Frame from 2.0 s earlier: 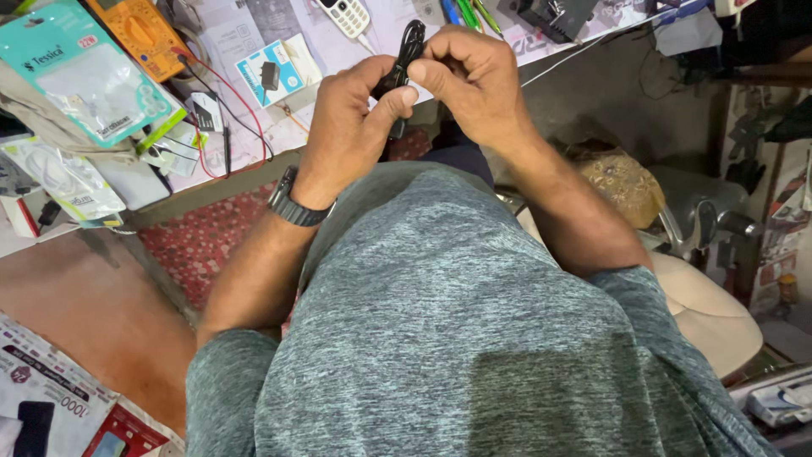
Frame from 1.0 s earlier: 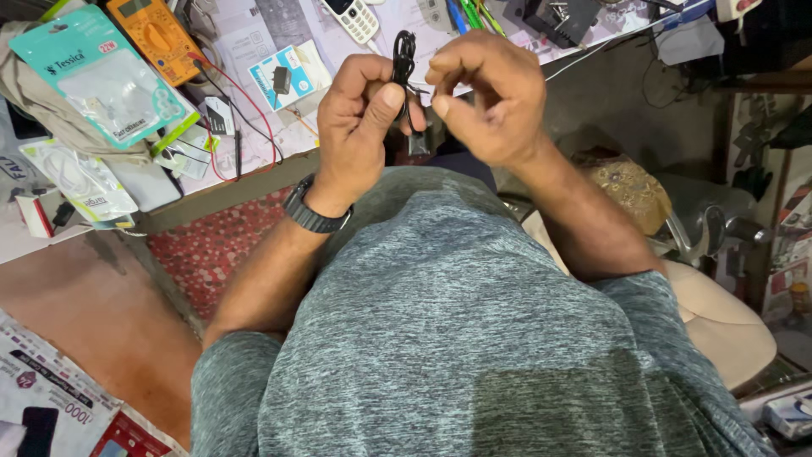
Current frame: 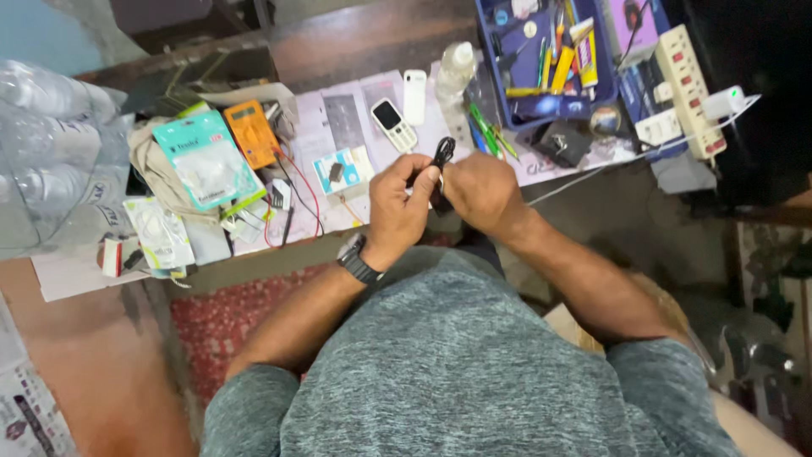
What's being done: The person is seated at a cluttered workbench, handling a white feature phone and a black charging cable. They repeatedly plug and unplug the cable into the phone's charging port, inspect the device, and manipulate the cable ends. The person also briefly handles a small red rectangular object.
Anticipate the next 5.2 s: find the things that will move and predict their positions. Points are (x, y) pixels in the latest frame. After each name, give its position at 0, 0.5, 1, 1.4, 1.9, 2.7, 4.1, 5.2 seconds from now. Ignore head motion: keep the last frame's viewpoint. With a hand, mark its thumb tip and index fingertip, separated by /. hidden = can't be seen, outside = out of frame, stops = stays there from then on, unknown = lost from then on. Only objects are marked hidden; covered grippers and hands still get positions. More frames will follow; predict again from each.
black charger with cable: (440, 168) (449, 174) (456, 171) (451, 179) (449, 168) (439, 170) (474, 157) (481, 188)
left hand: (432, 170)/(435, 170) (442, 175)/(445, 170) (448, 177)/(452, 172) (440, 174)/(446, 172) (438, 161)/(441, 164) (431, 163)/(436, 156) (446, 145)/(439, 137) (479, 172)/(477, 169)
right hand: (443, 176)/(450, 175) (458, 173)/(463, 173) (461, 178)/(465, 187) (465, 184)/(467, 178) (463, 173)/(462, 161) (456, 163)/(456, 173) (491, 170)/(505, 141) unknown

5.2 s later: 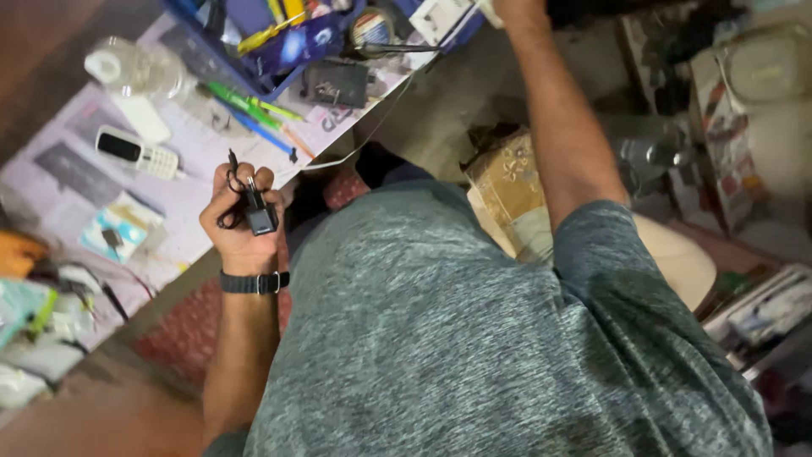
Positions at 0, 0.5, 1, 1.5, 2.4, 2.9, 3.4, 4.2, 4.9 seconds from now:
black charger with cable: (251, 207) (250, 203) (224, 183) (238, 156) (222, 177) (208, 195) (300, 172) (239, 198) (160, 187)
white feature phone: (137, 152) (137, 152) (137, 152) (137, 152) (137, 152) (137, 152) (137, 152) (137, 152) (99, 168)
left hand: (235, 193)/(232, 188) (233, 190)/(227, 183) (196, 168)/(185, 162) (219, 125)/(212, 121) unknown

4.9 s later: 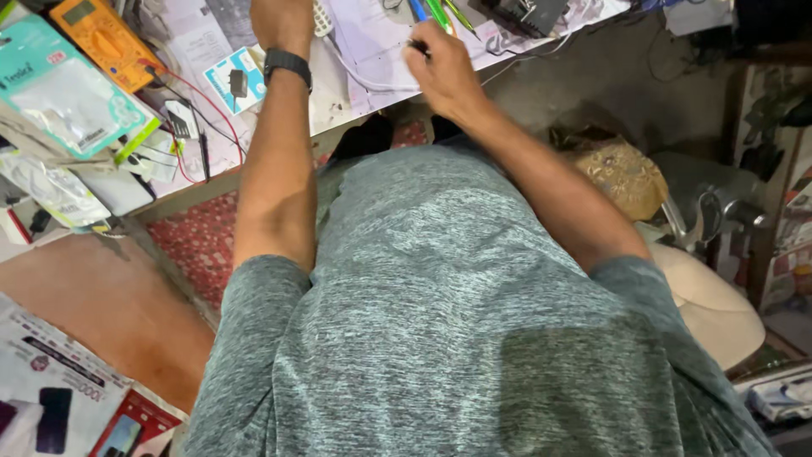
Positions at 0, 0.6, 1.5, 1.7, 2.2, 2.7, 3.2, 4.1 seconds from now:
black charger with cable: (420, 48) (342, 27) (456, 21) (467, 36) (513, 59) (503, 73) (483, 68) (492, 67)
white feature phone: (318, 15) outside (333, 10) (364, 20) (420, 32) outside (428, 6) outside
left hand: outside outside (354, 37)/outside (383, 49)/outside (438, 56)/outside outside outside outside
right hand: (406, 51)/(415, 46) (324, 24)/(331, 15) (449, 30)/(463, 16) (462, 47)/(476, 30) (507, 69)/(523, 51) (484, 70)/(504, 58) (462, 68)/(482, 52) (470, 62)/(482, 47)

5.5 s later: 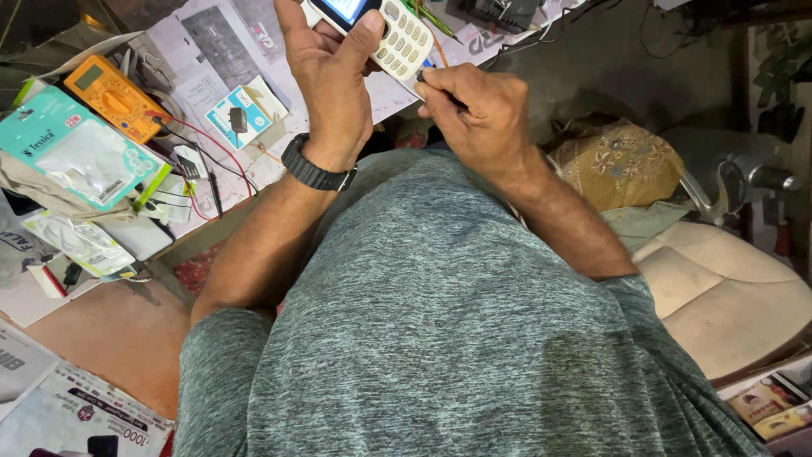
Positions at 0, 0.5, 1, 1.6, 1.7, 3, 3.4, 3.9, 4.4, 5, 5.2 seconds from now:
black charger with cable: (438, 88) (439, 88) (457, 99) hidden hidden hidden hidden (435, 71) (442, 75) stops
white feature phone: (381, 25) (382, 25) (398, 34) (399, 40) (398, 40) (406, 46) (399, 40) (367, 9) (372, 10) (371, 16) (372, 18)
left hand: (372, 19)/outside (377, 22)/outside (411, 53)/outside (416, 59)/outside (414, 58)/outside (420, 62)/outside (412, 56)/outside (371, 10)/outside (376, 14)/outside (379, 21)/outside (382, 20)/outside
right hand: (419, 85)/(426, 78) (420, 87)/(428, 81) (418, 98)/(466, 29) (438, 63)/(427, 35) (433, 60)/(421, 37) (440, 67)/(430, 44) (437, 70)/(439, 36) (412, 73)/(430, 53) (418, 67)/(434, 55) (419, 75)/(437, 65) (420, 74)/(436, 65)

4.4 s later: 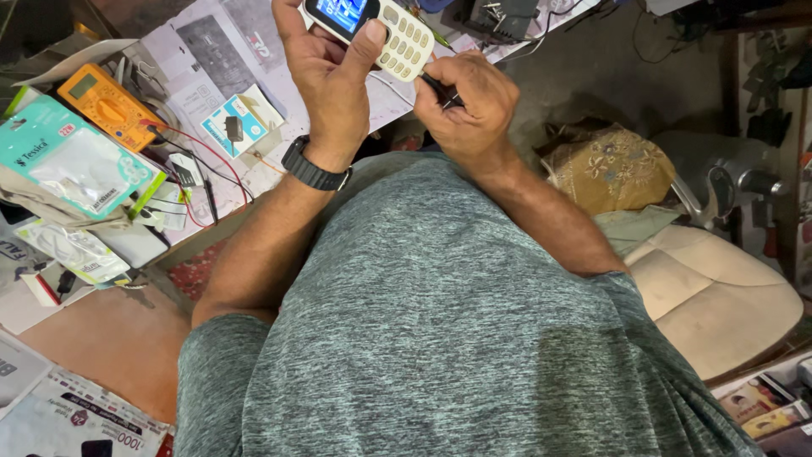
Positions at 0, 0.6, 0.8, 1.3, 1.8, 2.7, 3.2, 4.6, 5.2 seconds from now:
black charger with cable: (439, 89) (439, 90) (440, 92) (454, 105) (453, 113) (445, 114) hidden hidden hidden
white feature phone: (370, 25) (369, 31) (370, 33) (395, 39) (402, 48) (405, 49) (426, 32) (467, 32) (437, 37)
left hand: (374, 29)/outside (377, 36)/outside (380, 35)/outside (409, 55)/outside (414, 65)/outside (418, 59)/outside (437, 69)/(415, 26) (468, 60)/(443, 20) (427, 60)/(414, 23)
right hand: (416, 81)/(431, 70) (417, 89)/(434, 79) (417, 88)/(433, 80) (429, 104)/(451, 82) (431, 113)/(435, 99) (422, 110)/(463, 59) (430, 97)/(451, 34) (490, 77)/(457, 43) (421, 112)/(464, 48)

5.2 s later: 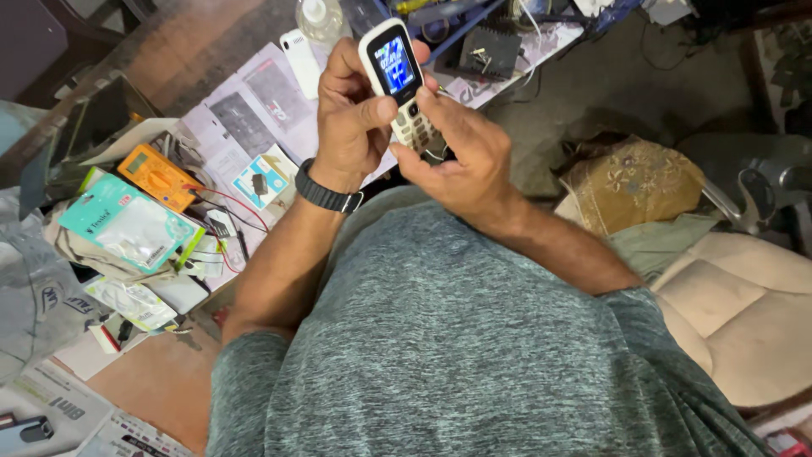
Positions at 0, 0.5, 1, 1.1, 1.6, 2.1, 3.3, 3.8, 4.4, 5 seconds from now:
black charger with cable: hidden (423, 168) (454, 97) (458, 91) (465, 104) (465, 100) (449, 125) (452, 137) (457, 138) (444, 127)
white feature phone: (400, 84) (387, 94) (395, 18) (398, 16) (399, 23) (398, 15) (406, 39) (414, 56) (422, 66) (410, 41)
left hand: (391, 105)/(379, 75) (366, 114)/(370, 52) (362, 38)/outside (363, 37)/outside (377, 46)/outside (376, 39)/outside (391, 76)/(390, 3) (395, 91)/(392, 34) (399, 92)/(396, 42) (391, 74)/(386, 15)
right hand: (399, 148)/(423, 90) (381, 168)/(427, 111) (426, 99)/(452, 78) (433, 87)/(458, 70) (441, 92)/(465, 84) (441, 92)/(465, 80) (415, 129)/(469, 73) (410, 128)/(463, 80) (411, 129)/(464, 84) (414, 132)/(463, 100)

